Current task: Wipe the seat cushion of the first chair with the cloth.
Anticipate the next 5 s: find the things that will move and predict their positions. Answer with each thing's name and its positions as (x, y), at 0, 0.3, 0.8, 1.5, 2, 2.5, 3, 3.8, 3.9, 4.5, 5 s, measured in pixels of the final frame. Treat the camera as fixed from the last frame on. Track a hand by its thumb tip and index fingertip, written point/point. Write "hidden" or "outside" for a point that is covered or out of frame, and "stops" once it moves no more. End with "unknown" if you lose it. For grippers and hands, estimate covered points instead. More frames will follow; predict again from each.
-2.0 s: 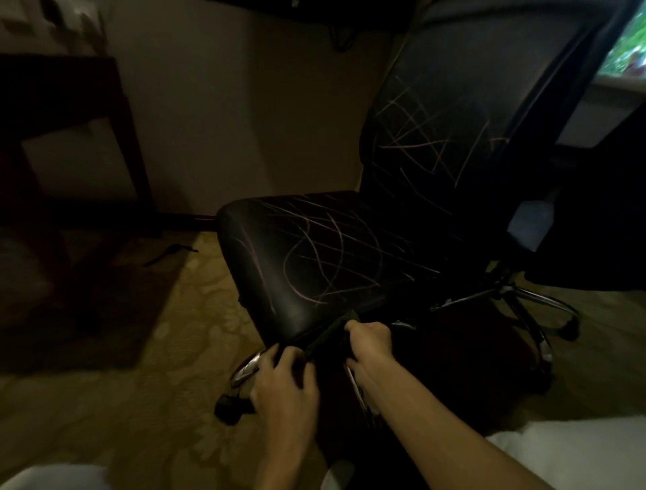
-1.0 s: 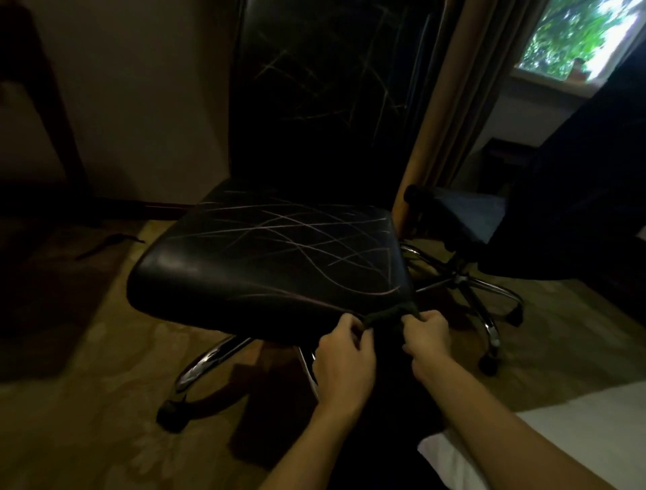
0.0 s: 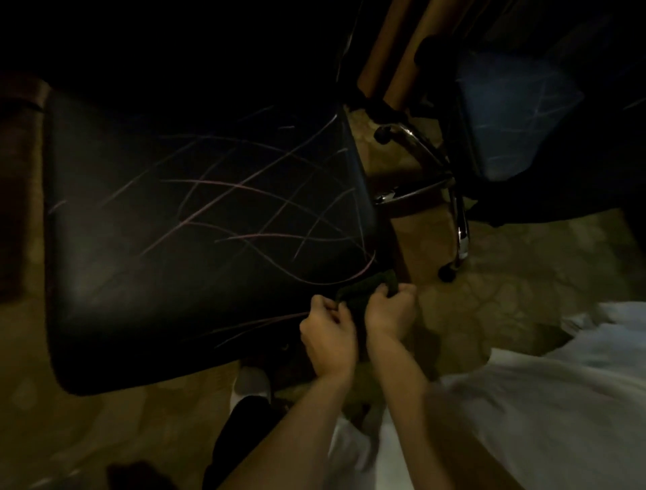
dark green cloth: (363, 291) (309, 308) (327, 308) (221, 331) (105, 373) (116, 387) (232, 401) (285, 378) (250, 384) (12, 317) (47, 295)
black leather swivel chair: (212, 202) (223, 200) (225, 193) (229, 181) (241, 189) (235, 182) (237, 186) (233, 184) (233, 185) (227, 193) (240, 192)
left hand: (338, 302)/(338, 311) (280, 319)/(280, 325) (298, 311)/(296, 316) (192, 340)/(181, 344) (68, 384)/(55, 391) (72, 398)/(74, 403) (209, 418)/(208, 423) (255, 374)/(257, 374) (219, 378)/(220, 373) outside (8, 293)/(11, 290)
right hand: (384, 283)/(392, 285) (335, 300)/(343, 303) (351, 301)/(360, 303) (247, 320)/(251, 322) (124, 361)/(135, 359) (136, 364)/(147, 361) (254, 377)/(260, 376) (305, 371)/(311, 380) (270, 385)/(275, 391) (32, 332)/(41, 327) (62, 314)/(66, 310)

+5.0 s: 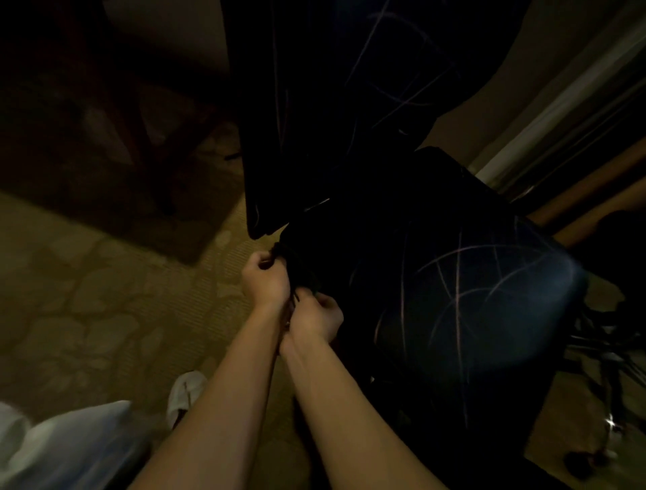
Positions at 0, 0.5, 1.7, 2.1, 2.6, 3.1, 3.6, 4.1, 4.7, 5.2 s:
dark green cloth: (297, 271) (315, 284) (300, 237) (325, 295) (320, 281) (359, 376) (339, 323) (381, 442) (399, 449) (466, 437)
left hand: (278, 256)/(280, 255) (291, 260)/(295, 262) (286, 215)/(286, 220) (310, 274)/(318, 278) (303, 256)/(306, 256) (343, 341)/(342, 340) (323, 296)/(322, 299) (358, 408)/(362, 410) (375, 423)/(375, 421) (437, 448)/(439, 461)
right hand: (294, 290)/(300, 288) (316, 310)/(322, 307) (299, 251)/(298, 255) (321, 317)/(323, 319) (322, 303)/(325, 302) (357, 405)/(360, 408) (337, 351)/(338, 350) (388, 482)/(387, 484) (412, 478)/(410, 473) (489, 414)/(494, 416)

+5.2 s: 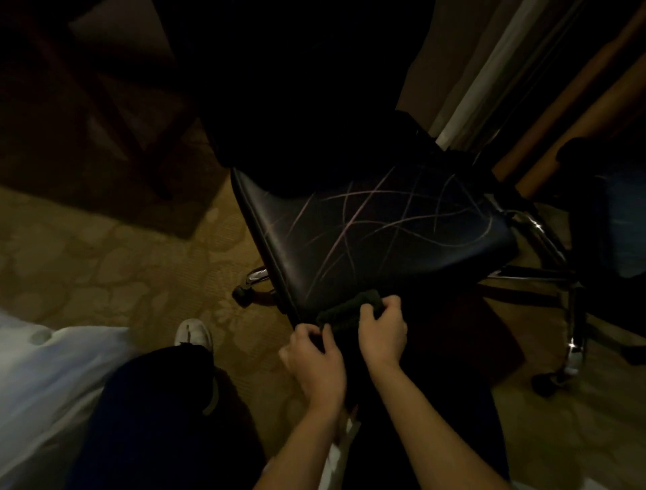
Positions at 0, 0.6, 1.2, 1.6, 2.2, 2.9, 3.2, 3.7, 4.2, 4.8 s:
dark green cloth: (345, 317) (306, 308) (322, 283) (317, 282) (305, 280) (276, 268) (265, 236) (256, 173) (262, 200) (267, 143)
left hand: (320, 325)/(319, 332) (285, 311)/(284, 312) (303, 273)/(295, 268) (295, 270)/(290, 264) (290, 286)/(281, 279) (263, 266)/(259, 266) (253, 233)/(248, 234) (246, 169)/(241, 172) (253, 198)/(248, 197) (254, 134)/(246, 129)
right hand: (367, 302)/(371, 304) (325, 299)/(328, 299) (344, 272)/(349, 268) (341, 272)/(344, 272) (323, 264)/(326, 262) (278, 264)/(281, 257) (271, 227)/(275, 229) (264, 164)/(264, 164) (268, 192)/(267, 193) (271, 129)/(278, 125)

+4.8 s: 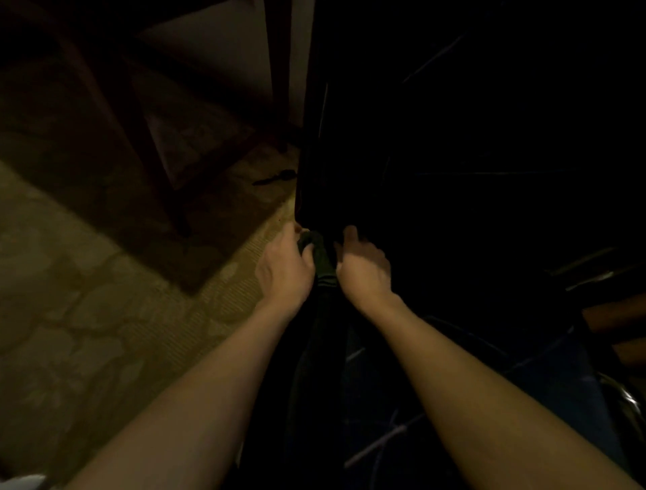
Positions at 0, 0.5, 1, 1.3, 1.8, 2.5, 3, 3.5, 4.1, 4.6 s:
dark green cloth: (323, 259) (340, 282) (336, 401) (339, 349) (371, 257) (360, 335) (331, 456) outside (383, 335) (381, 404)
left hand: (309, 243)/(300, 232) (322, 267)/(320, 257) (314, 400)/(302, 375) (315, 339)/(306, 320) (352, 249)/(348, 225) (344, 320)/(343, 310) (304, 436)/(307, 420) (341, 458)/(321, 443) (374, 307)/(363, 282) (370, 390)/(367, 364)
right hand: (334, 242)/(346, 234) (361, 278)/(363, 256) (354, 397)/(360, 373) (353, 332)/(359, 318) (389, 252)/(394, 231) (386, 324)/(391, 302) (352, 443)/(362, 418) (365, 485)/(372, 458) (395, 321)/(408, 307) (394, 408)/(400, 384)

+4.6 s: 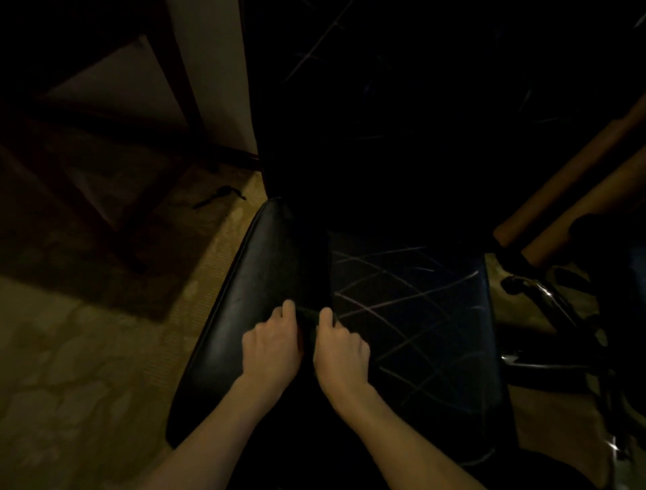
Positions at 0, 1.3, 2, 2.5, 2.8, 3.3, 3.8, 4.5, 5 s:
dark green cloth: (308, 329) (343, 233) (349, 258) (365, 233) (360, 257) (343, 330) (340, 354) (354, 304) (371, 413)
left hand: (298, 323)/(291, 305) (332, 229)/(334, 218) (337, 264)/(343, 235) (352, 222)/(354, 225) (343, 255)/(352, 242) (325, 332)/(332, 290) (308, 402)/(324, 369) (343, 306)/(342, 306) (352, 420)/(363, 394)
right hand: (317, 329)/(319, 311) (355, 235)/(353, 224) (359, 298)/(361, 267) (382, 230)/(378, 226) (373, 265)/(373, 247) (354, 343)/(354, 316) (355, 382)/(352, 342) (373, 320)/(368, 300) (389, 473)/(390, 422)

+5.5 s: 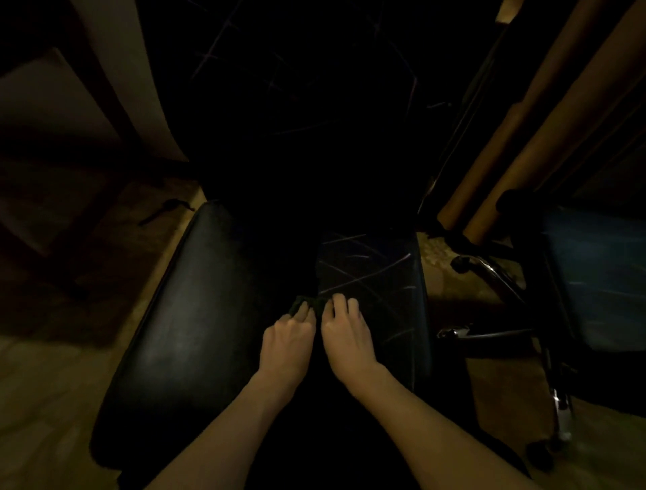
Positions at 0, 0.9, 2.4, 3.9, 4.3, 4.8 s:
dark green cloth: (317, 313) (341, 234) (353, 434) (379, 246) (379, 274) (373, 378)
left hand: (303, 322)/(312, 301) (327, 224)/(329, 227) (334, 444)/(348, 407) (367, 234)/(368, 235) (367, 266)/(368, 262) (360, 372)/(361, 368)
right hand: (332, 323)/(329, 303) (354, 239)/(352, 226) (375, 458)/(370, 407) (394, 252)/(391, 235) (392, 286)/(391, 269) (391, 391)/(386, 360)

